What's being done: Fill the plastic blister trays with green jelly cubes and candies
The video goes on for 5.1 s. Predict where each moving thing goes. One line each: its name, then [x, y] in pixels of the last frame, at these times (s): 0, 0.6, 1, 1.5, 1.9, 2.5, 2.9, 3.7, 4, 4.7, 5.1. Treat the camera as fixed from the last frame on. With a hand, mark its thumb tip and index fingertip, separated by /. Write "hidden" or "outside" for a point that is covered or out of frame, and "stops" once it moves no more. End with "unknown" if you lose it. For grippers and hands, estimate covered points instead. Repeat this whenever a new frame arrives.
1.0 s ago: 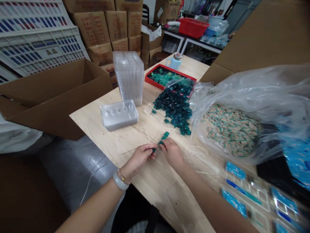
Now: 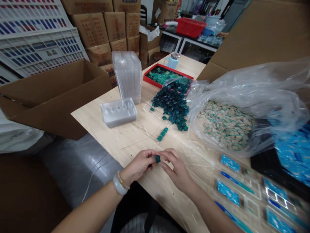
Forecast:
green jelly cube: [158, 159] [156, 142] stops
green jelly cube: hidden hidden hidden hidden [155, 150] [163, 156] [161, 155] [155, 147] stops
left hand: [160, 161]/[163, 159] [151, 151]/[154, 150] [150, 152]/[154, 150] [150, 152]/[154, 150] [146, 133]/[157, 137] [163, 154]/[160, 157] [166, 158]/[161, 164] [148, 150]/[155, 145] [150, 134]/[155, 129] [165, 110]/[161, 114] [181, 137]/[181, 140]
right hand: [161, 162]/[156, 157] [158, 144]/[159, 143] [156, 145]/[152, 142] [158, 144]/[156, 142] [158, 152]/[153, 149] [166, 161]/[166, 163] [163, 165]/[161, 156] [156, 149]/[154, 145] [159, 149]/[160, 143] [166, 116]/[170, 116] [180, 136]/[183, 139]

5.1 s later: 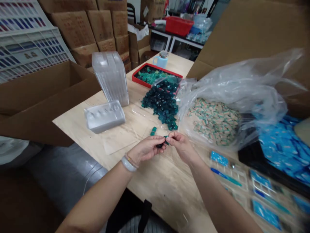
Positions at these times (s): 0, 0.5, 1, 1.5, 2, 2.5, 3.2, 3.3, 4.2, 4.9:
green jelly cube: [166, 139] [161, 163] [140, 154] [129, 130] [137, 129] stops
green jelly cube: hidden hidden hidden hidden [123, 141] [132, 146] [126, 134] [127, 134] [135, 130] [135, 130]
left hand: [167, 140]/[168, 142] [160, 162]/[162, 165] [137, 154]/[134, 159] [120, 136]/[122, 138] [123, 143]/[122, 138] [129, 145]/[131, 142] [118, 141]/[121, 137] [119, 141]/[122, 138] [134, 134]/[137, 133] [150, 107]/[152, 105]
right hand: [166, 139]/[170, 141] [164, 162]/[167, 164] [141, 156]/[141, 157] [129, 132]/[126, 131] [129, 136]/[126, 132] [132, 145]/[133, 148] [127, 135]/[125, 134] [127, 136]/[124, 134] [159, 111]/[156, 110] [156, 108]/[157, 106]

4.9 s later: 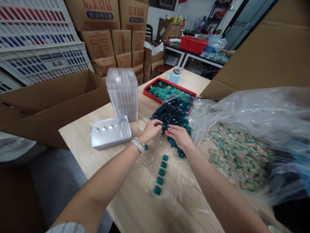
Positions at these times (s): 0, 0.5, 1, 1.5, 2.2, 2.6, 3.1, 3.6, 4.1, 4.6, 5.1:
green jelly cube: [165, 129] [169, 132] [179, 140] [150, 176] [132, 154] stops
green jelly cube: hidden hidden hidden hidden [114, 165] [130, 175] outside outside [143, 216] [127, 153] hidden
left hand: [160, 127]/[162, 124] [165, 129]/[169, 125] [185, 142]/[186, 139] [153, 182]/[151, 190] [115, 169]/[118, 161] [128, 179]/[132, 172] outside outside [129, 213]/[137, 200] [120, 176]/[124, 170] [142, 149]/[147, 146]
right hand: [167, 129]/[168, 126] [172, 131]/[174, 132] [184, 140]/[184, 143] [152, 183]/[148, 178] [128, 159]/[125, 154] [126, 184]/[132, 180] outside unknown

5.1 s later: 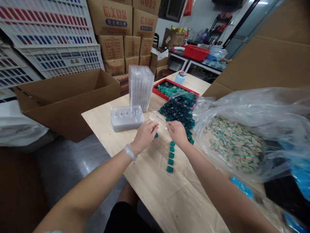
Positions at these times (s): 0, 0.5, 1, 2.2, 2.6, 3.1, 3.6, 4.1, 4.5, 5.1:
green jelly cube: hidden hidden [175, 117] [134, 139] stops
green jelly cube: hidden hidden [165, 115] [126, 139] [141, 138] [198, 139] [216, 155] [227, 174] [206, 146] [204, 150]
left hand: [156, 129]/[159, 127] [164, 111]/[165, 110] [166, 110]/[166, 111] [125, 134]/[126, 137] [140, 138]/[141, 136] [177, 110]/[178, 105] [226, 155]/[216, 156] [229, 180]/[228, 180] [212, 151]/[210, 152] [205, 143]/[204, 153]
right hand: [167, 126]/[166, 123] [167, 117]/[167, 116] [175, 115]/[175, 117] [134, 139]/[133, 140] [143, 140]/[141, 139] [201, 141]/[200, 144] [216, 158]/[214, 162] [237, 172]/[225, 172] [206, 139]/[206, 144] [207, 150]/[199, 147]

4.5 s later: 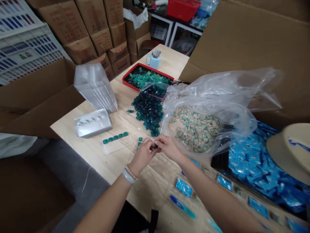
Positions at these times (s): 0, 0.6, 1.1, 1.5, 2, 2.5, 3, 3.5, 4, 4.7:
green jelly cube: [155, 146] [155, 148] [168, 155] [133, 164] [124, 164] [115, 163] [108, 163] stops
clear plastic blister tray: hidden hidden [158, 161] [117, 171] [117, 170] [117, 167] stops
left hand: [157, 150]/[155, 152] [154, 144]/[155, 150] [151, 153]/[151, 154] [98, 170]/[98, 171] [99, 168]/[105, 166] [107, 161]/[109, 159] [151, 137]/[154, 135] [153, 125]/[153, 123] [148, 119]/[149, 116] [151, 151]/[156, 149]
right hand: [157, 140]/[157, 143] [156, 149]/[151, 147] [170, 158]/[169, 155] [134, 167]/[133, 165] [107, 166]/[107, 164] [148, 135]/[146, 134] [157, 136]/[154, 132] [158, 131]/[155, 128] [156, 126]/[154, 121] [156, 155]/[154, 153]

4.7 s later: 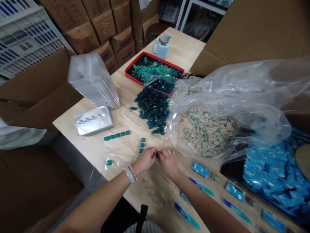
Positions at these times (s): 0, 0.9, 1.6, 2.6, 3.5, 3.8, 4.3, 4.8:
green jelly cube: hidden [158, 131] [168, 156] [179, 208] [168, 163] [164, 157] stops
green jelly cube: hidden hidden hidden hidden [156, 168] [155, 166] [159, 165] [172, 160]
left hand: [154, 155]/[159, 152] [159, 134]/[156, 134] [170, 162]/[166, 160] unknown
right hand: [159, 158]/[157, 155] [159, 133]/[158, 130] [174, 161]/[169, 155] [190, 225]/[191, 228] [167, 166]/[164, 161] [163, 159]/[160, 154] [168, 163]/[165, 157] [174, 162]/[171, 160]

